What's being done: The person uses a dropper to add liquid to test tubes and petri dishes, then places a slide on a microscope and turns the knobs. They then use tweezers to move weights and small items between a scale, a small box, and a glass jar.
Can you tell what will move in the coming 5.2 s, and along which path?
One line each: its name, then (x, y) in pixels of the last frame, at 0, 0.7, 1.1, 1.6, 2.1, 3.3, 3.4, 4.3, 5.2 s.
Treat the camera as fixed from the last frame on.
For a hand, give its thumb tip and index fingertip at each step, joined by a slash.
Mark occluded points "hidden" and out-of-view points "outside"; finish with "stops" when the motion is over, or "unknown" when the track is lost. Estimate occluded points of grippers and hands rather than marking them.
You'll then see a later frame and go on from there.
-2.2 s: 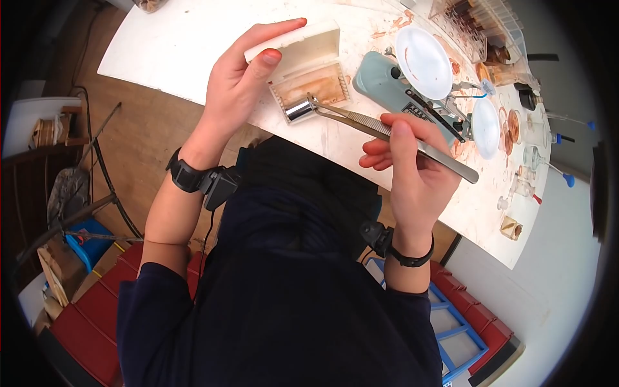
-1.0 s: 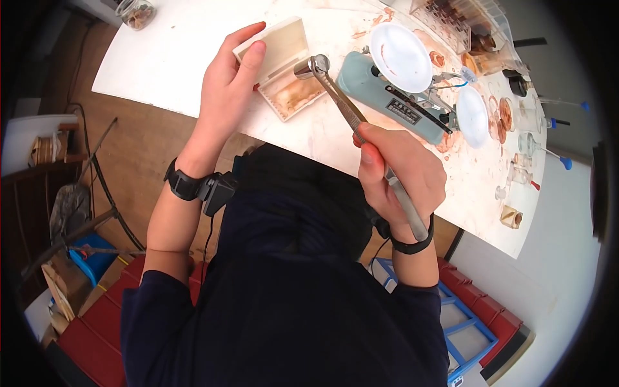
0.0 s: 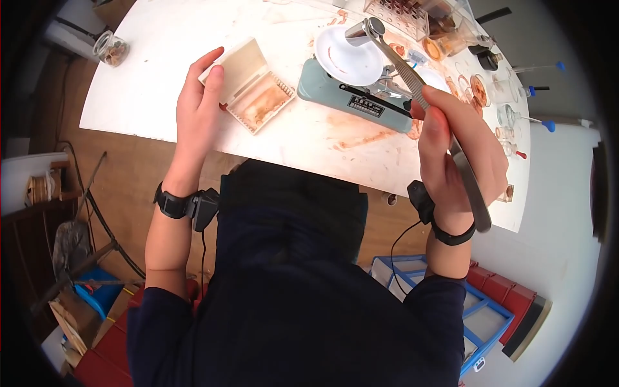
metal tweezers: (433, 116) (422, 116) (404, 192) (355, 191) (308, 152) (309, 141) (306, 141) (300, 142) (328, 159)
steel calibration weight: (364, 32) (358, 43) stops
small white hinged plastic box: (250, 87) (249, 88) (249, 87) (250, 89) (254, 107) (256, 107) (255, 108) (256, 106) (253, 99)
left hand: (219, 65)/(223, 52) (219, 66)/(223, 52) (219, 66)/(223, 53) (219, 66)/(223, 52) (236, 77)/(233, 53) (236, 86)/(243, 66) (235, 81)/(242, 67) (228, 83)/(240, 63) (212, 72)/(237, 58)
right hand: (419, 106)/(427, 91) (402, 99)/(411, 84) (427, 247)/(426, 214) (358, 200)/(364, 188) (303, 157)/(308, 142) (297, 145)/(301, 128) (296, 147)/(300, 130) (293, 150)/(296, 133) (325, 178)/(330, 162)

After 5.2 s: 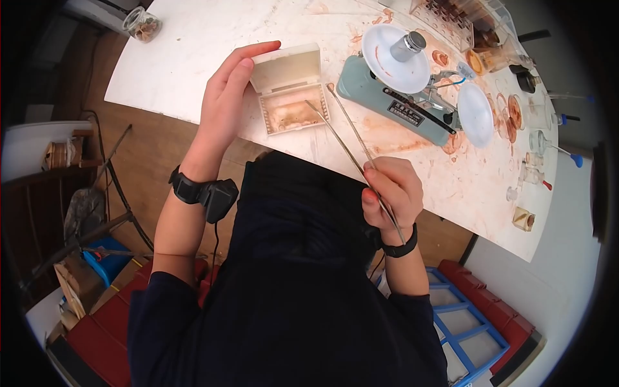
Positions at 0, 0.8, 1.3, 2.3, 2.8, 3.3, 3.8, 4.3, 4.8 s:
small white hinged plastic box: (290, 91) (309, 95) (308, 90) outside outside outside hidden hidden hidden
left hand: (249, 58)/(276, 46) (276, 123)/(310, 98) (277, 120)/(307, 99) outside outside outside outside outside outside

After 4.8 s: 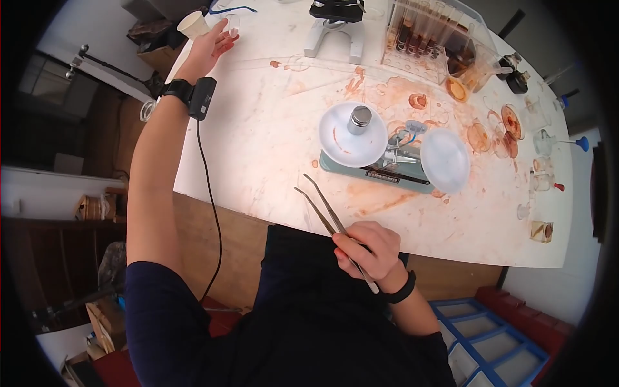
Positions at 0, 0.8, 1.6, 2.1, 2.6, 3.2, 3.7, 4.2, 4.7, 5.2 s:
metal tweezers: (339, 233) (343, 235) (346, 243) (347, 241) (345, 241) (345, 237) (337, 238) (348, 238) (351, 234) (355, 250)
clear petri dish: (226, 27) (325, 121) (454, 167) (452, 165) (447, 159) stops
small glass jar of stones: (149, 111) (149, 111) (149, 111) (149, 111) (149, 111) (149, 111) (155, 111) (170, 138) (256, 213) (284, 212)
left hand: (225, 21)/(230, 28) (334, 174)/(330, 41) (447, 181)/(494, 152) (442, 183)/(487, 147) (188, 204)/(209, 227) (202, 172)/(218, 199) (162, 108)/(139, 112) (179, 141)/(166, 126) (285, 228)/(266, 189) (310, 230)/(301, 192)
right hand: (336, 243)/(336, 236) (338, 246)/(340, 237) (341, 247)/(343, 240) (341, 248)/(346, 242) (338, 249)/(342, 239) (340, 244)/(343, 234) (336, 245)/(337, 236) (342, 248)/(348, 233) (342, 249)/(349, 237) (345, 275)/(348, 266)

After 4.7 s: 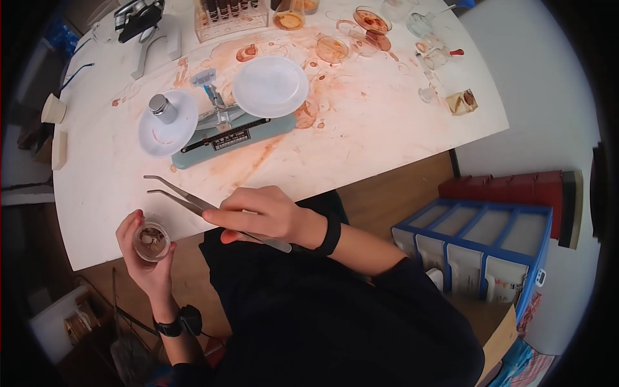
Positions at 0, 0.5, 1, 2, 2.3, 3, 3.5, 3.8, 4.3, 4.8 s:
metal tweezers: (215, 213) (225, 227) (454, 141) (445, 127) (439, 120) (446, 101) (438, 78) (455, 92) (241, 247) (229, 248)
small glass jar of stones: (152, 241) (176, 227) (175, 221) (173, 221) (172, 220) (172, 221) (172, 220) (167, 220) (168, 228) (170, 231)
small glass stopper: (427, 94) (427, 94) (427, 94) (424, 92) (410, 80) (426, 75) (412, 57) stops
left hand: (174, 241)/(138, 216) (196, 230)/(164, 201) (195, 227)/(163, 194) (195, 228)/(161, 195) (193, 227)/(162, 194) (195, 228)/(161, 194) (188, 226)/(162, 193) (193, 226)/(167, 194) (201, 227)/(170, 197) (205, 226)/(178, 198)
right hand: (222, 232)/(207, 218) (236, 255)/(221, 247) (454, 154)/(458, 138) (446, 131)/(447, 121) (443, 129)/(441, 116) (447, 106)/(448, 97) (436, 79)/(435, 71) (458, 105)/(461, 90) (258, 268)/(249, 245) (239, 255)/(219, 243)

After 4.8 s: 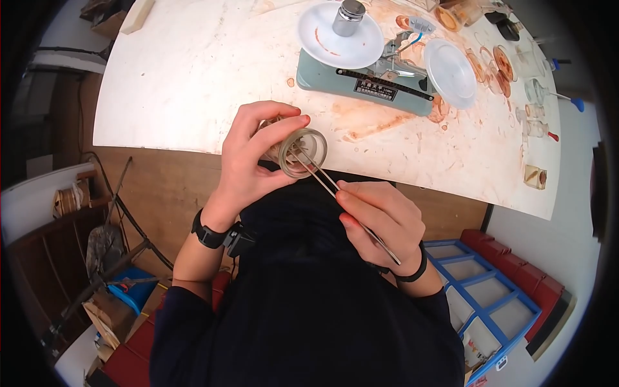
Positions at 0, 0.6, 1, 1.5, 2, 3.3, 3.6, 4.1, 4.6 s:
metal tweezers: (343, 201) (394, 192) (411, 194) (443, 190) (460, 186) (463, 171) (457, 167) stops
small glass jar of stones: (295, 150) (320, 140) (339, 141) (332, 149) (329, 144) (326, 143) (330, 146) (333, 145) (340, 143)
left hand: (309, 162)/(306, 118) (333, 167)/(326, 109) (352, 167)/(346, 113) (345, 170)/(347, 118) (342, 167)/(343, 118) (343, 163)/(337, 101) (353, 167)/(339, 102) (351, 164)/(346, 113) (351, 164)/(349, 110)
right hand: (343, 212)/(341, 192) (401, 219)/(402, 203) (424, 232)/(420, 212) (468, 217)/(451, 194) (489, 190)/(467, 191) (462, 165)/(457, 160) (455, 163)/(451, 157) (457, 170)/(444, 164) (465, 168)/(449, 162)

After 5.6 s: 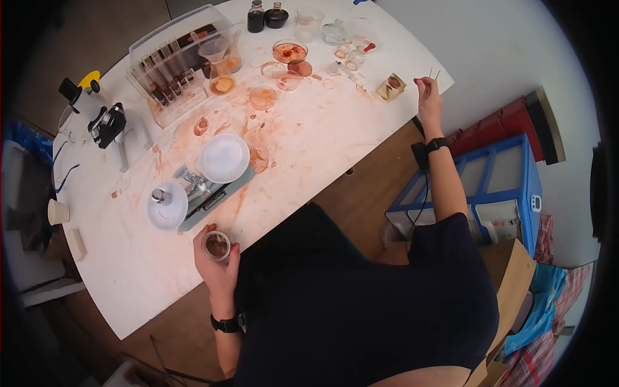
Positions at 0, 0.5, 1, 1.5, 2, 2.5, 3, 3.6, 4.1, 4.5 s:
metal tweezers: (430, 85) (407, 79) (266, 141) (232, 149) (243, 151) (283, 146) (254, 154) stops
clear block with brown specimen: (395, 83) (397, 78) (240, 144) (216, 154) stops
right hand: (415, 81)/(419, 81) (388, 76)/(404, 72) (238, 165)/(240, 134) (216, 174)/(208, 144) (219, 173)/(212, 137) (254, 163)/(257, 135) (230, 167)/(226, 137) stops

